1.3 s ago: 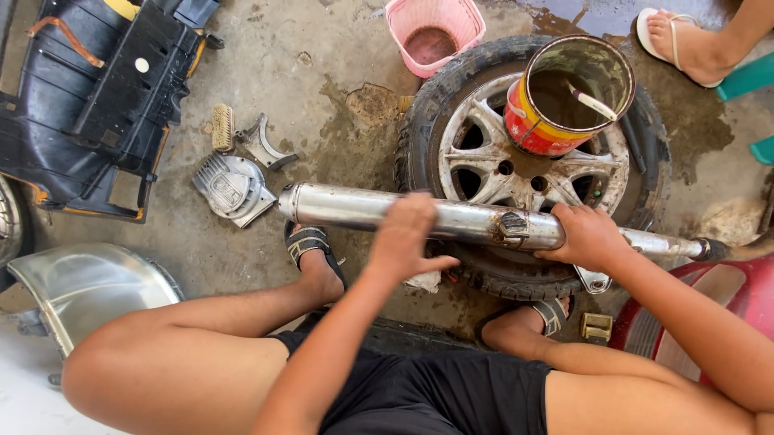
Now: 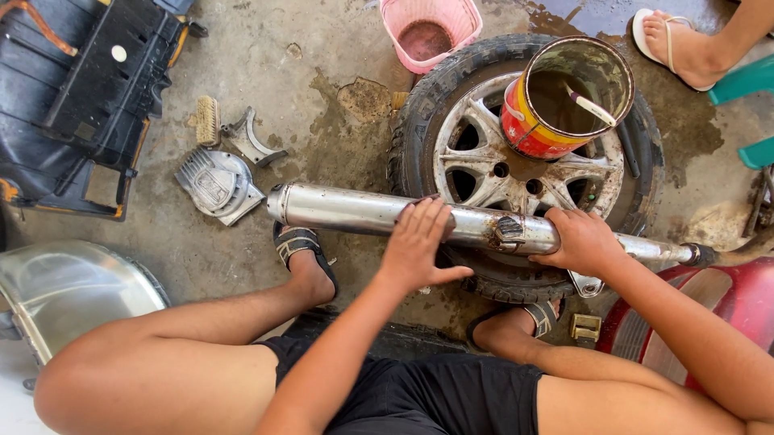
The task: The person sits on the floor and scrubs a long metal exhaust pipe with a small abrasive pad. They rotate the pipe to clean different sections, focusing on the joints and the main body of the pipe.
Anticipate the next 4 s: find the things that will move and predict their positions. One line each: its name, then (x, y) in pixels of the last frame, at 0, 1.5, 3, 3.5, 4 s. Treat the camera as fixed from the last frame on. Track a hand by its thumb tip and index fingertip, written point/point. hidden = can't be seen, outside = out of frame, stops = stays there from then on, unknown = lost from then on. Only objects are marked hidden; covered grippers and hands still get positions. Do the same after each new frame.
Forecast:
long chrome exhaust pipe: (503, 231) (504, 230) (515, 228) (518, 228) (512, 226)
small dark abrasive pad: (426, 215) hidden hidden hidden (289, 201)
left hand: (471, 277)/(449, 210) (404, 230)/(378, 190) (394, 227)/(359, 183) (348, 216)/(306, 174) (350, 206)/(287, 181)

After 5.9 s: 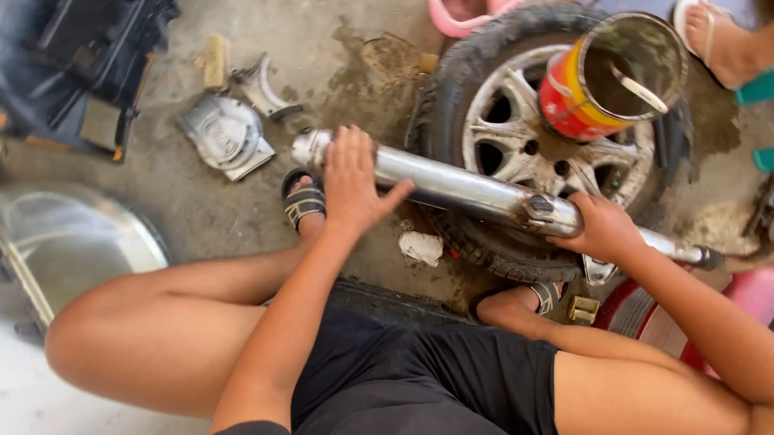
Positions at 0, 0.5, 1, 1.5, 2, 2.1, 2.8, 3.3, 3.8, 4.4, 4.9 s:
long chrome exhaust pipe: (532, 209) (522, 212) (521, 213) (516, 213) (518, 213) stops
small dark abrasive pad: hidden hidden (478, 185) (403, 171) (334, 159) (337, 159) (358, 163) (464, 189) hidden hidden hidden
left hand: (413, 181)/(365, 130) (438, 212)/(416, 156) (487, 269)/(506, 188) (485, 266)/(490, 187) (365, 221)/(356, 148) (418, 239)/(423, 169) (377, 179)/(380, 151) (484, 217)/(496, 184) (424, 200)/(430, 188) (392, 189)/(395, 195) (344, 179)/(357, 146)

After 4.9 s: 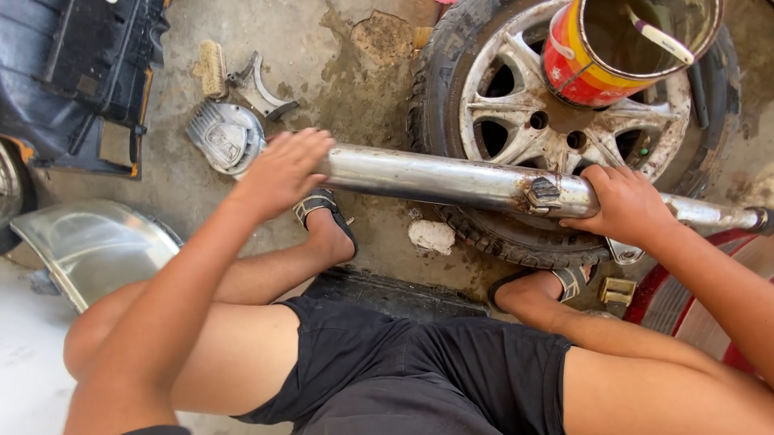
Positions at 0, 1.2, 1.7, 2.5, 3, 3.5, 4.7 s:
left hand: (325, 177)/(336, 139) (411, 199)/(427, 161) (492, 200)/(501, 162) (479, 193)/(479, 158) (490, 193)/(491, 161) (500, 201)/(507, 164) (500, 206)/(513, 168)

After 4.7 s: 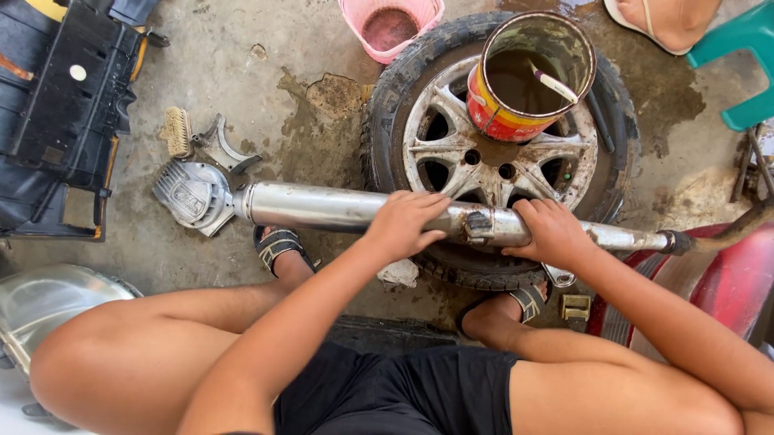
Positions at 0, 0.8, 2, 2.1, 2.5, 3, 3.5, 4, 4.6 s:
small dark abrasive pad: hidden hidden hidden hidden (382, 213) (368, 214) hidden hidden (349, 212)
left hand: (445, 234)/(452, 200) (441, 232)/(447, 199) (450, 237)/(461, 204) (455, 237)/(468, 206) (397, 229)/(404, 197) (381, 226)/(384, 196) (442, 238)/(451, 205) (419, 230)/(424, 202) (365, 219)/(366, 197)

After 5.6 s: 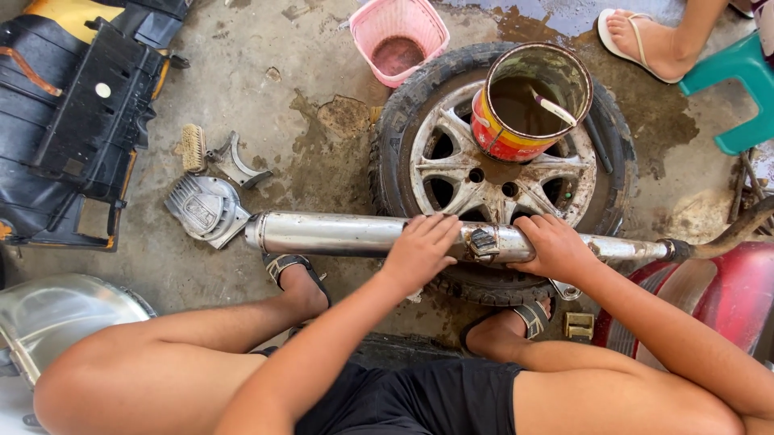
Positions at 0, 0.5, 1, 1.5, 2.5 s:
small dark abrasive pad: (325, 226) (308, 227) hidden hidden hidden
left hand: (455, 262)/(462, 223) (339, 242)/(331, 212) (369, 243)/(364, 213) (457, 257)/(455, 225) (399, 235)/(403, 217)

